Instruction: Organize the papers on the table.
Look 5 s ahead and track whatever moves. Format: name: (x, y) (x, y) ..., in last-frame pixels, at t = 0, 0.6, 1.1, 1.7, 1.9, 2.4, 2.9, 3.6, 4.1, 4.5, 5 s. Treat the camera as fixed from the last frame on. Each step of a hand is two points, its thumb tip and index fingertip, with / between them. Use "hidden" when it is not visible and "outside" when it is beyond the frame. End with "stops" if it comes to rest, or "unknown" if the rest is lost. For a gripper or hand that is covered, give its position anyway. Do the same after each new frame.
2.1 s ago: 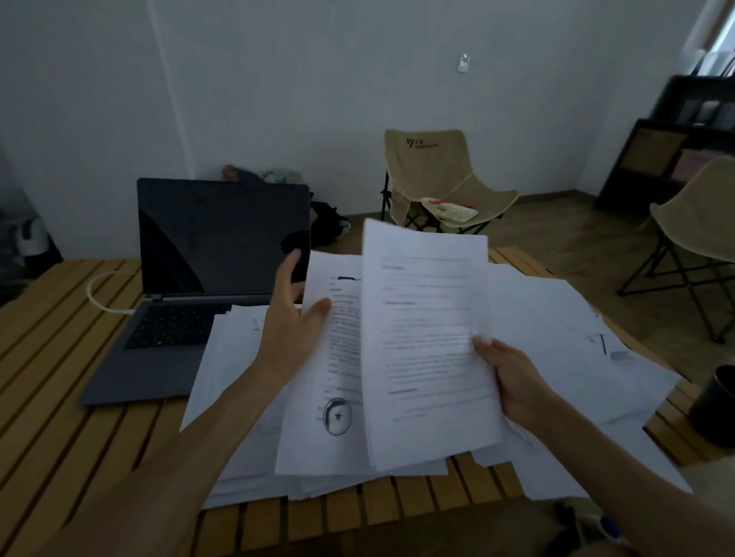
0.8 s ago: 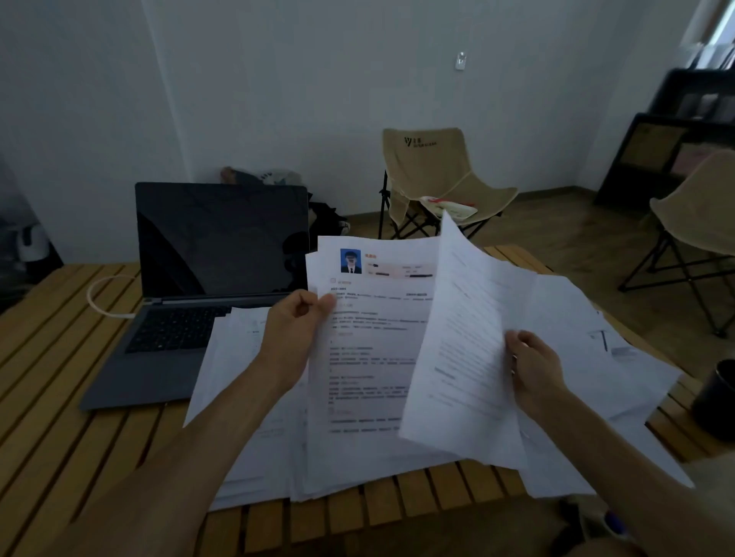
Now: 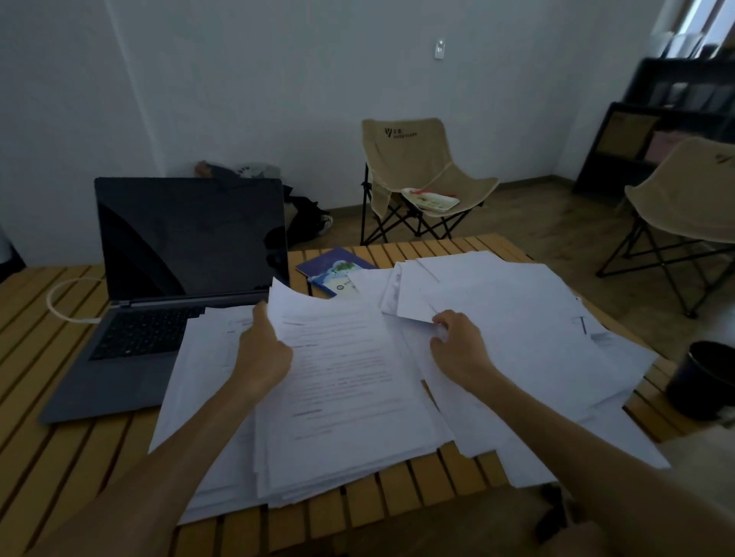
stack of papers with dense text on the top page: (528, 345) (528, 345) (537, 363) (568, 338) (415, 401) (362, 394) (355, 351) (355, 360) (327, 410) (305, 424) (340, 434)
left hand: (284, 337)/(276, 302) (281, 357)/(289, 328) (281, 356)/(287, 328) (385, 302)/(405, 315) (302, 301)/(352, 330) (306, 349)/(310, 346) (255, 309)/(257, 306) (310, 294)/(335, 294) (267, 351)/(253, 359) (227, 362)/(225, 368) (270, 353)/(265, 350)
right hand: (437, 335)/(436, 323) (454, 344)/(471, 340) (519, 334)/(568, 320) (463, 259)/(456, 262) (347, 332)/(342, 344) (410, 336)/(420, 338) (450, 326)/(444, 330) (398, 326)/(380, 330) (378, 343)/(384, 355) (362, 365)/(383, 339) (375, 369)/(383, 335)

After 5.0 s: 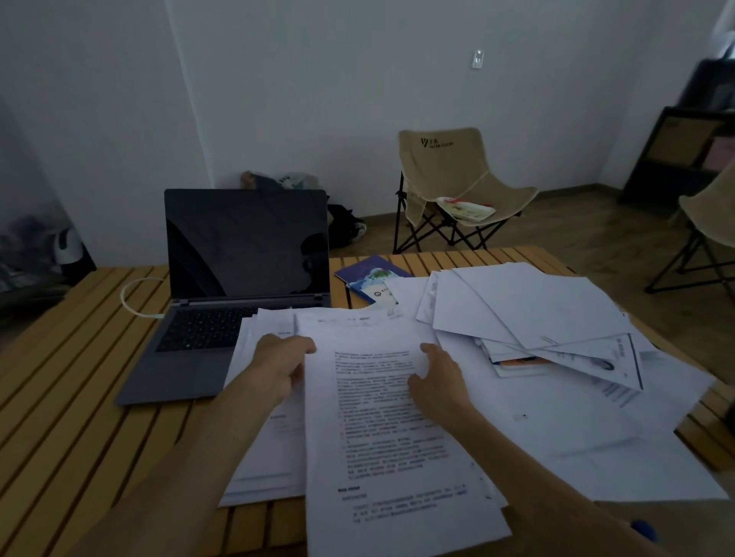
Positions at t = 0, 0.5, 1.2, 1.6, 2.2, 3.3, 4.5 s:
stack of papers with dense text on the top page: (390, 431) (372, 365) (437, 294) (430, 297) (309, 398) (344, 301) (334, 301)
left hand: (314, 353)/(309, 351) (340, 306)/(338, 284) (388, 264)/(387, 236) (383, 281)/(386, 260) (258, 349)/(251, 362) (272, 261)/(276, 227) (246, 265)/(246, 233)
right hand: (413, 375)/(421, 343) (420, 360)/(439, 328) (456, 359)/(450, 327) (465, 358)/(453, 336) (366, 407)/(376, 398) (379, 367)/(370, 335) (450, 285)/(449, 305)

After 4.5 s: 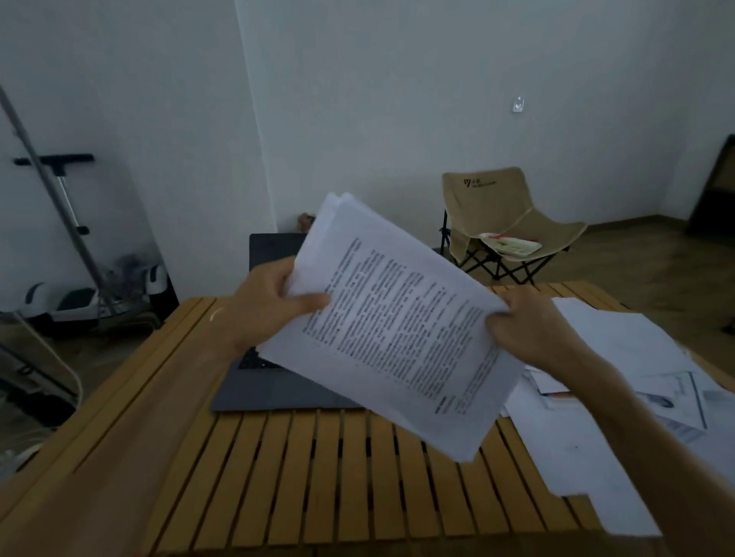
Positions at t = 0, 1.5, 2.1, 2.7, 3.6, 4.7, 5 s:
stack of papers with dense text on the top page: (396, 327) (375, 367) (379, 385) (378, 391) (374, 384) (306, 399) (318, 390)
left hand: (330, 297)/(329, 272) (292, 346)/(295, 331) (279, 315)/(286, 336) (268, 305)/(270, 324) (251, 291)/(274, 317) (314, 342)/(312, 327) (373, 349)/(368, 314)
right hand: (496, 317)/(496, 334) (443, 410)/(436, 391) (439, 434)/(435, 405) (434, 427)/(431, 399) (433, 410)/(429, 395) (340, 454)/(334, 438) (361, 458)/(365, 466)

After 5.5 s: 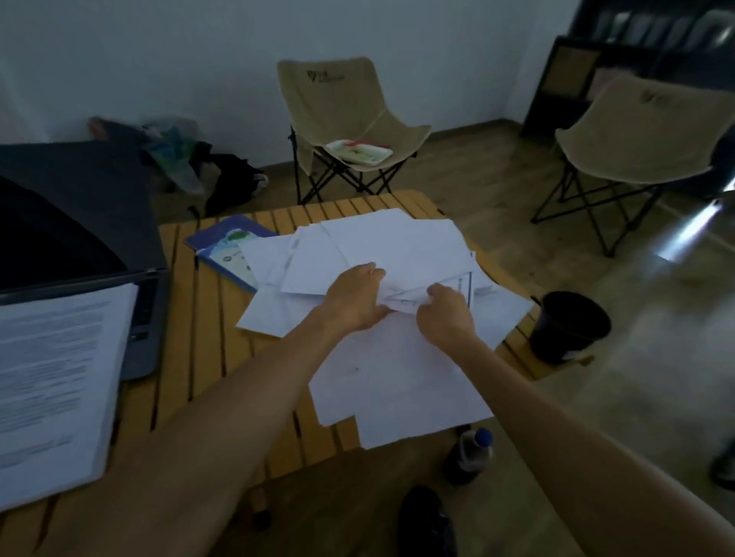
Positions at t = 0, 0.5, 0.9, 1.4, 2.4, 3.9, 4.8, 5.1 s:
printed sheet with short paragraphs: (396, 253) (401, 253) (369, 226) (244, 376) (227, 457) stops
sheet with handwritten notes: hidden hidden hidden (379, 255) (385, 259) (308, 315) (265, 351) (252, 363)
sheet with dense printed text: hidden hidden hidden hidden hidden (352, 315) (365, 333) (387, 317)
left hand: (395, 305)/(381, 274) (378, 292)/(375, 287) (262, 105)/(273, 106) (169, 299)/(174, 281) (351, 326)/(358, 322) (268, 273)/(264, 273) (255, 303)/(254, 318) (199, 332)/(198, 332)
right hand: (430, 308)/(430, 295) (425, 327)/(431, 303) (403, 290)/(431, 256) (399, 325)/(394, 336) (461, 280)/(456, 281) (390, 287)/(408, 274) (396, 310)/(390, 300) (418, 302)/(417, 289)

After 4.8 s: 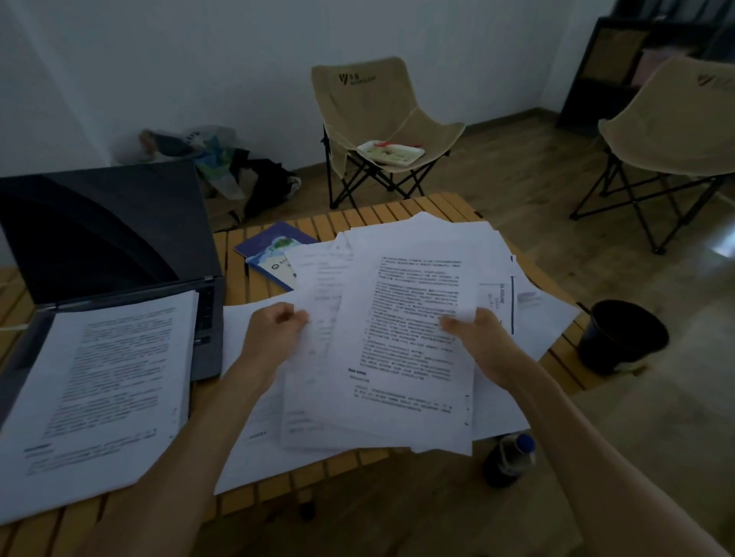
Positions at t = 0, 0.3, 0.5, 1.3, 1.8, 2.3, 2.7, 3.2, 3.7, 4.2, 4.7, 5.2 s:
sheet with handwritten notes: (316, 356) (303, 366) (286, 365) (254, 303) hidden hidden hidden hidden hidden hidden hidden hidden
sheet with dense printed text: (408, 339) (430, 324) (394, 342) (314, 360) (314, 360) (314, 360) (314, 360) hidden hidden hidden hidden hidden
resume with a small photo and header line: (496, 304) (496, 304) (496, 304) (448, 303) (455, 286) (337, 293) (321, 363) (270, 366) stops
left hand: (308, 312)/(306, 325) (257, 338)/(256, 337) (254, 339)/(236, 314) (268, 345)/(275, 318) (290, 345)/(272, 322) (262, 333)/(256, 321) (263, 319)/(251, 311) (298, 350)/(277, 324) (295, 351)/(268, 327) stops
right hand: (440, 318)/(434, 308) (462, 310)/(460, 297) (425, 316)/(419, 312) (475, 308)/(518, 304) (540, 232)/(527, 218) (421, 223)/(403, 219) (375, 268)/(357, 265) (365, 292)/(399, 268) (421, 271)/(423, 274) (401, 311)/(419, 297) (414, 314)/(412, 309) (415, 308)/(419, 302)

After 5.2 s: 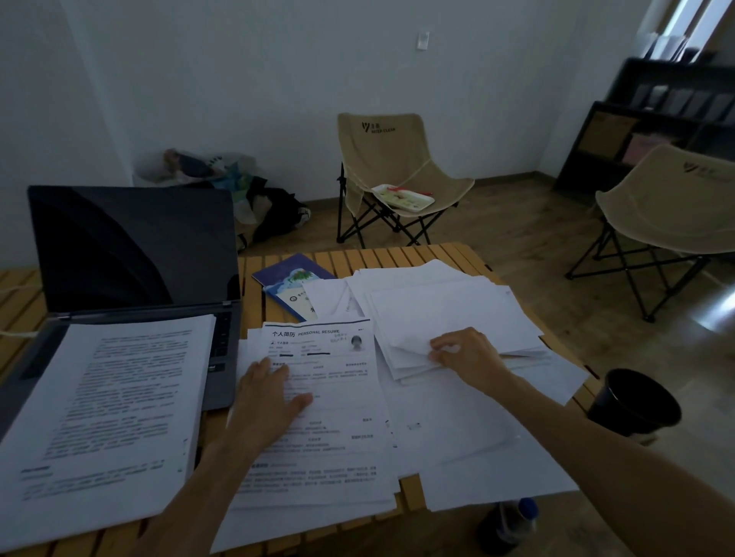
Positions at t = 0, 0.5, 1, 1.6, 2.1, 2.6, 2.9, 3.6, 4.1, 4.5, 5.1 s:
blank white sheet: (454, 318) (451, 269) (398, 328) (322, 411) (271, 462) (271, 462) (271, 462) (271, 462) hidden hidden hidden
sheet with sparse handwriting: hidden hidden hidden (456, 315) (437, 303) (384, 371) (348, 376) (315, 416) stops
resume with a photo and dark section labels: hidden hidden hidden hidden hidden hidden (453, 304) (435, 308) (411, 352) (321, 432) (318, 427)
left hand: (310, 390)/(283, 361) (308, 392)/(281, 364) (356, 340)/(354, 345) (369, 415)/(348, 392) (353, 356)/(331, 341) (315, 323)/(321, 319) (282, 338)/(275, 328) (305, 376)/(289, 352) (315, 317)/(344, 328) (323, 378)/(316, 354) (317, 375)/(310, 351)
right hand: (431, 356)/(434, 350) (511, 269)/(507, 269) (457, 302)/(451, 303) (404, 363)/(418, 341) (453, 283)/(448, 305) (428, 298)/(420, 313) (412, 316)/(404, 315) (444, 336)/(436, 337) (475, 281)/(464, 292) (380, 331)/(378, 338) (437, 363)/(433, 354)

